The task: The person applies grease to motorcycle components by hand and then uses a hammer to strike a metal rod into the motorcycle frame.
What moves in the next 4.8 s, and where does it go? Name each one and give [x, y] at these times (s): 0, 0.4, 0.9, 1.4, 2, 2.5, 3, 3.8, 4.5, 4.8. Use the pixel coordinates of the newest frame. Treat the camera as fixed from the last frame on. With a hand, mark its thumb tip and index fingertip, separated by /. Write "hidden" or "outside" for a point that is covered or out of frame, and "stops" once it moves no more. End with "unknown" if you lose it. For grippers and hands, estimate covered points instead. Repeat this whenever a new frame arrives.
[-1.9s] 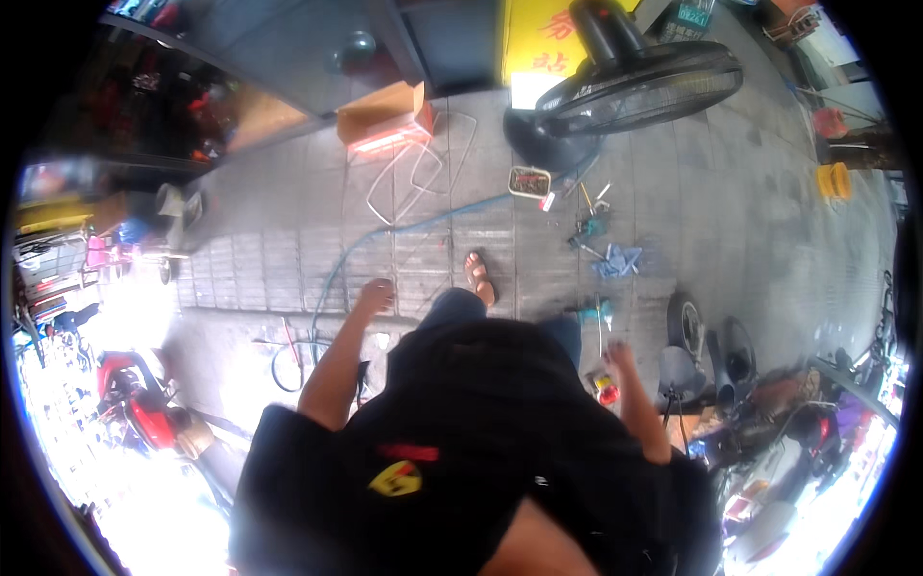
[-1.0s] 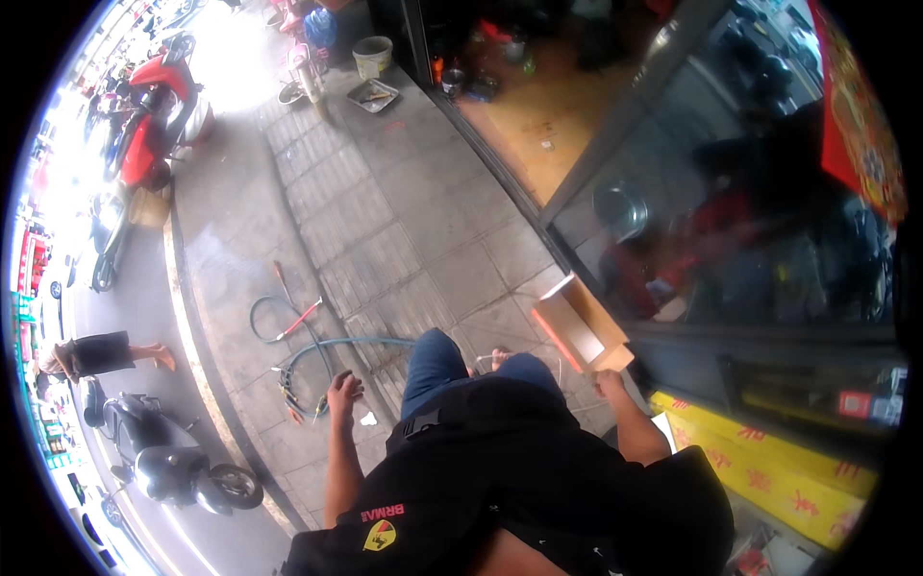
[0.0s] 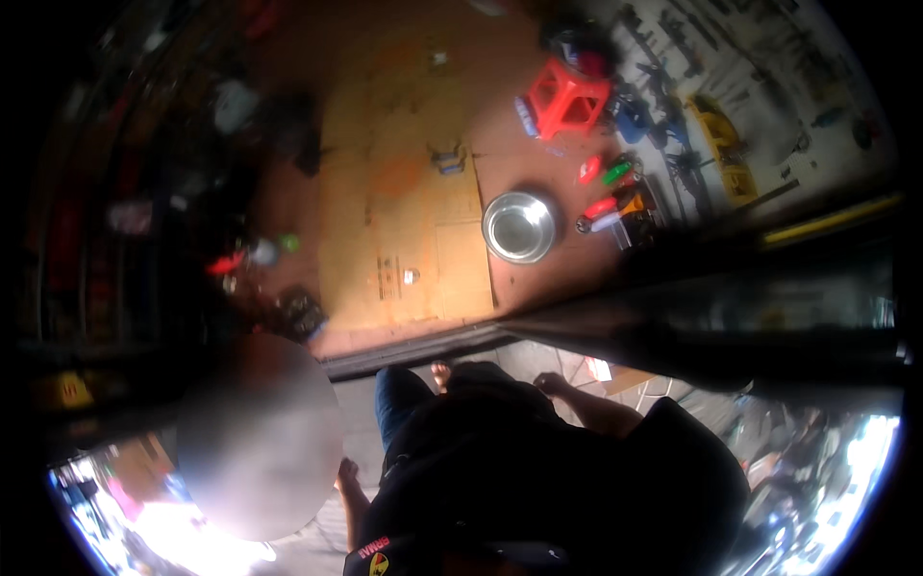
left hand: [333, 453]/[340, 452] [288, 209]/[292, 211] [342, 63]/[342, 67] [363, 53]/[363, 53] [415, 6]/[410, 7] outside outside outside outside outside
right hand: [534, 385]/[534, 388] [480, 326]/[478, 330] [470, 156]/[466, 159] [496, 95]/[493, 99] [518, 32]/[518, 34] [577, 40]/[587, 44] [555, 34]/[562, 35] [541, 29]/[549, 34] [489, 64]/[485, 65] [471, 62]/[468, 66]

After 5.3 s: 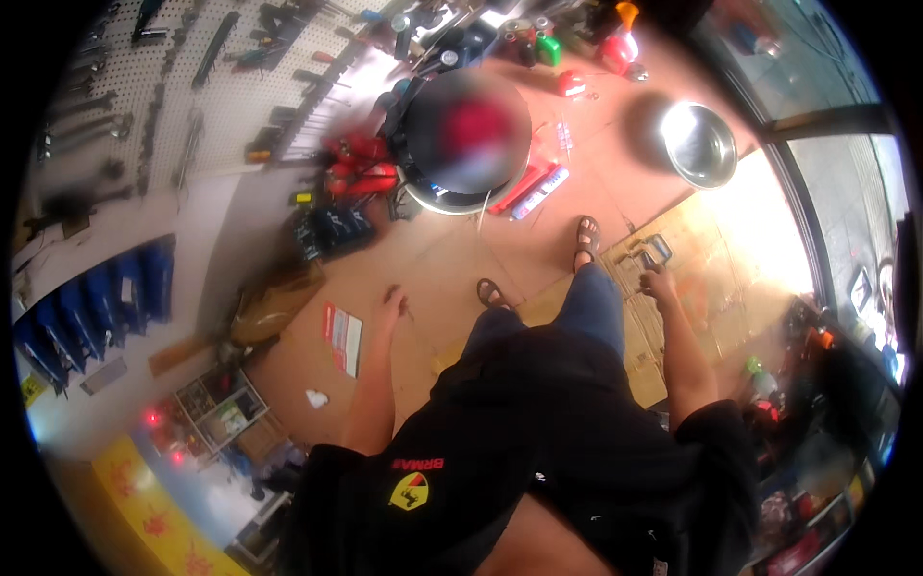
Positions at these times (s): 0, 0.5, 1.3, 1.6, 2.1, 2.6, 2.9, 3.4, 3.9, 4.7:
black folding umbrella: [433, 127] [433, 127] [440, 138] [439, 134] [499, 179] [455, 145] [450, 151] [451, 148] [433, 138] [433, 138]
left hand: [400, 289]/[403, 288] [396, 202]/[389, 191] [423, 179]/[408, 163] [421, 177]/[417, 174] [464, 218]/[462, 208] [438, 194]/[433, 189] [434, 195]/[428, 190] [422, 181]/[410, 173] [486, 278]/[487, 282] [612, 120]/[607, 121]
right hand: [645, 272]/[644, 267] [685, 247]/[682, 242] [632, 289]/[632, 287] [650, 291]/[650, 287] [633, 285]/[633, 284] [631, 297]/[632, 295] [644, 306]/[644, 304] [652, 364]/[651, 359] [676, 401]/[676, 394] [672, 397]/[673, 397]

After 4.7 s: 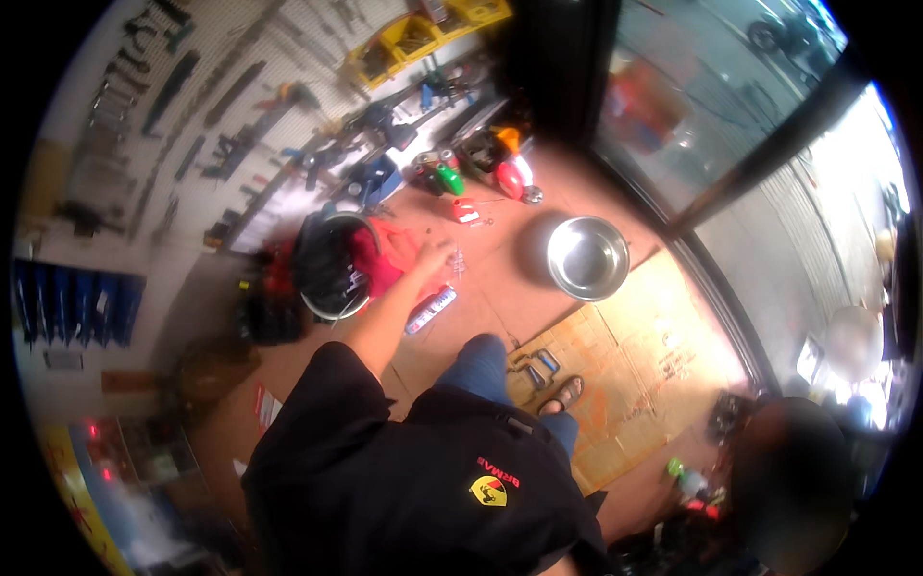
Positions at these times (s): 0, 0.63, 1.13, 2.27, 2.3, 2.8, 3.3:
metal rod: hidden hidden hidden hidden hidden [591, 243] [571, 268]
left hand: [456, 245]/[457, 246] [371, 134]/[378, 137] [379, 122]/[383, 124] [341, 185]/[351, 182] [344, 188]/[355, 185] [605, 200]/[605, 211] [610, 243]/[601, 249]
right hand: [553, 501]/[555, 501] [669, 401]/[664, 408] [626, 265]/[626, 274] [639, 360]/[640, 364] [638, 368]/[639, 372] [613, 446]/[611, 445] [662, 440]/[659, 440]

